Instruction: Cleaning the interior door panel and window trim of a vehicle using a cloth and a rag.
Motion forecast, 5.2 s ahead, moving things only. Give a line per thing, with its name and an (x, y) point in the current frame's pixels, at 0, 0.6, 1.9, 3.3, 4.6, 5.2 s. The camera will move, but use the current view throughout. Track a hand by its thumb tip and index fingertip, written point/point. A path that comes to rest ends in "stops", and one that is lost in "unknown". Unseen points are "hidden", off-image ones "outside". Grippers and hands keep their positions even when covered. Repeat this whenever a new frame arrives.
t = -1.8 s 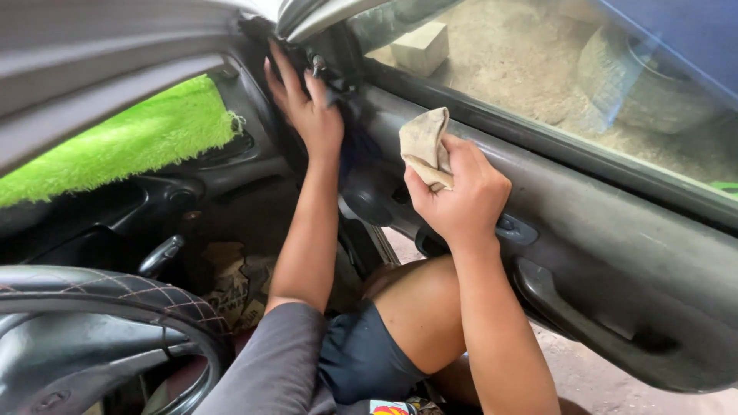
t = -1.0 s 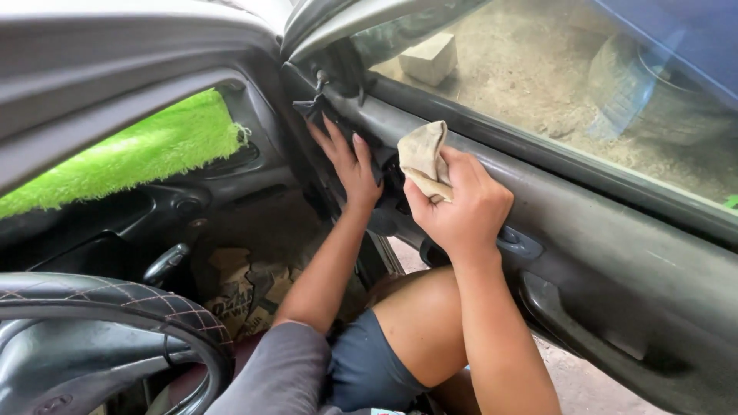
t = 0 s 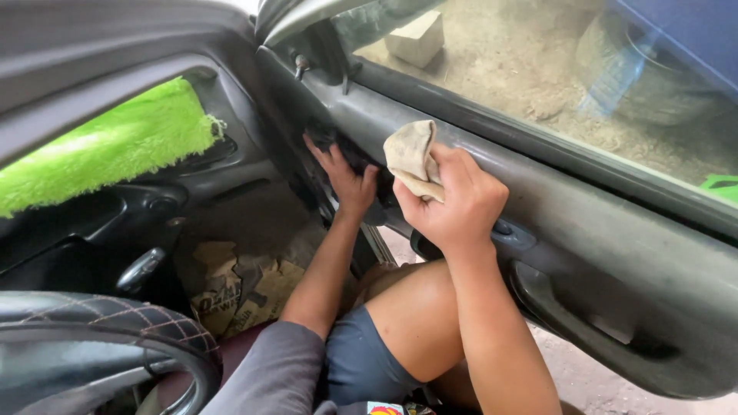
dark navy rag: (357, 167) (370, 156) (353, 165) (382, 126) (402, 160) (516, 206)
beige cloth: (413, 158) (418, 159) (420, 168) (441, 194) (489, 217) (598, 308)
left hand: (378, 162)/(331, 139) (414, 168)/(380, 144) (363, 166)/(351, 151) (398, 142)/(391, 119) (453, 204)/(463, 171) (570, 299)/(613, 289)
right hand: (395, 167)/(427, 155) (400, 168)/(430, 157) (404, 176)/(434, 166) (414, 196)/(442, 183) (512, 229)/(508, 194) (674, 334)/(700, 321)

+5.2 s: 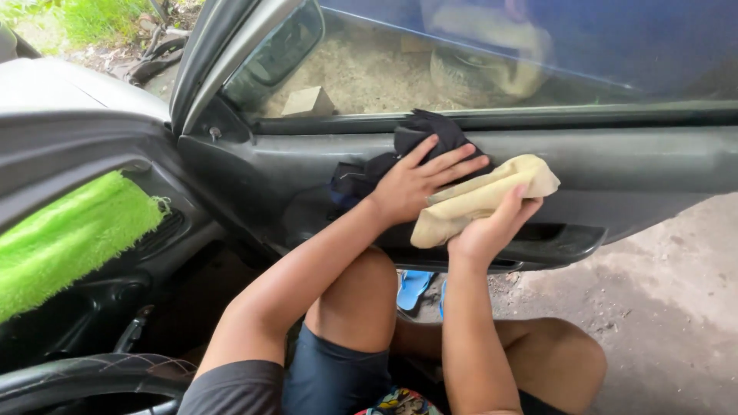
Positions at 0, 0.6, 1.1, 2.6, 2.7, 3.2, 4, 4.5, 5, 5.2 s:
dark navy rag: (404, 159) (417, 164) (419, 166) (412, 166) (412, 165) (414, 164) (407, 164) stops
beige cloth: (484, 198) (501, 202) (608, 200) (605, 188) (528, 187) (636, 193) (567, 210) (522, 233) (522, 229) (519, 236)
left hand: (464, 199)/(484, 181) (470, 199)/(489, 181) (445, 166)/(464, 154) (444, 174)/(458, 162) (444, 174)/(458, 163) (440, 174)/(456, 163) stops
right hand: (521, 185)/(538, 176) (555, 181)/(561, 170) (619, 199)/(662, 201) (584, 180)/(596, 185) (508, 188)/(525, 190) (613, 194)/(622, 194) (553, 214)/(565, 205) (490, 217)/(490, 204) (488, 212)/(498, 200) (463, 225)/(470, 213)

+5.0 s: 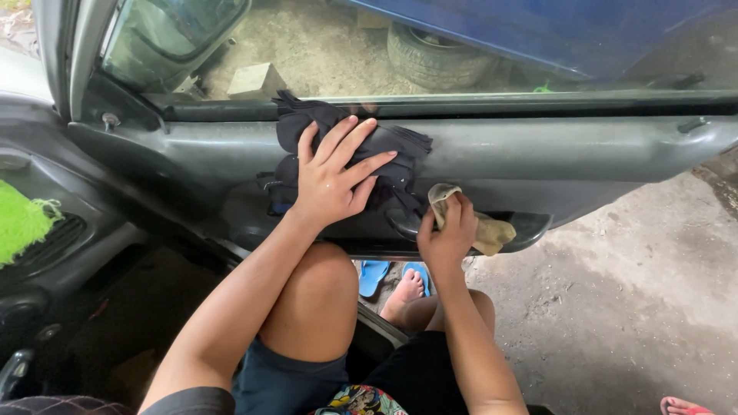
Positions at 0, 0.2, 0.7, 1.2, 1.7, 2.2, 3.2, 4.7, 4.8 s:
dark navy rag: (346, 156) (345, 158) (344, 158) (347, 159) (342, 158) (350, 175) (372, 171) (470, 162) (471, 165)
beige cloth: (470, 221) (468, 227) (470, 225) (441, 228) (477, 226) (481, 235) (634, 173) (711, 226) (693, 175)
left hand: (379, 170)/(394, 155) (378, 171)/(394, 156) (374, 172)/(391, 157) (377, 172)/(392, 158) (372, 171)/(389, 156) (382, 179)/(403, 178) (407, 182)/(422, 178) (510, 181)/(525, 179) (511, 182)/(526, 180)
right hand: (437, 204)/(447, 191) (413, 216)/(419, 204) (442, 218)/(433, 207) (404, 233)/(393, 223) (458, 223)/(450, 213) (523, 226)/(511, 212) (593, 165)/(636, 167) (642, 210)/(735, 208) (624, 179)/(737, 170)

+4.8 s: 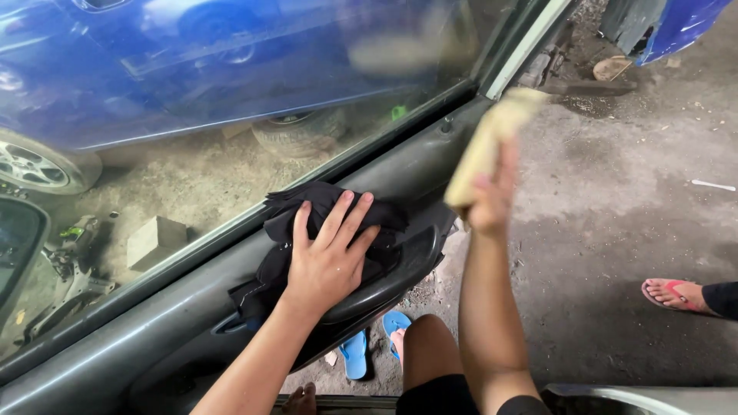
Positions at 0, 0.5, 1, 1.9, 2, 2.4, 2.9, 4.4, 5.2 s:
dark navy rag: (321, 244) (304, 254) (301, 254) (286, 266) (264, 277) (232, 297) (208, 323) (197, 331) (181, 335)
beige cloth: (490, 148) (484, 130) (456, 172) (390, 192) (450, 164) (321, 239) (419, 171) (380, 215) (300, 256)
left hand: (363, 238)/(375, 227) (349, 246)/(362, 237) (345, 247)/(359, 239) (330, 276)/(319, 271) (324, 279)/(305, 280) (283, 291)/(275, 294) (263, 306)/(254, 311) (263, 308)/(246, 300) (260, 312)/(240, 296)
right hand: (450, 177)/(513, 128) (462, 142)/(513, 110) (404, 192)/(436, 155) (364, 221)/(347, 188) (400, 194)/(402, 153) (287, 286)/(268, 253) (366, 210)/(375, 172) (332, 254)/(330, 205) (268, 295)/(248, 258)

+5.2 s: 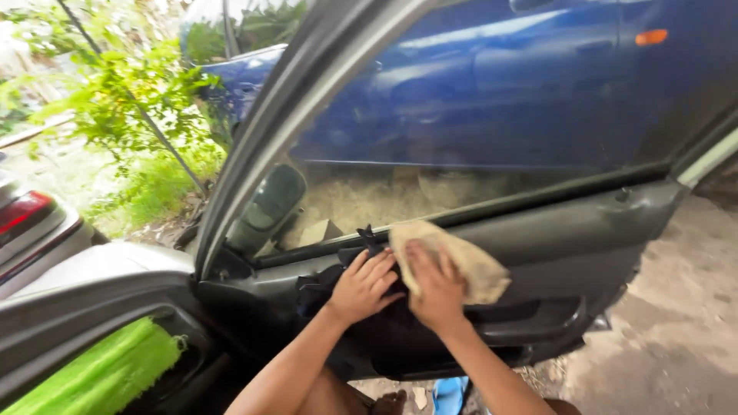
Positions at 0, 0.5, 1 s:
beige cloth: (447, 262) (542, 240) (506, 245)
right hand: (416, 280)/(412, 249) (490, 253)/(498, 232) (470, 272)/(477, 235)

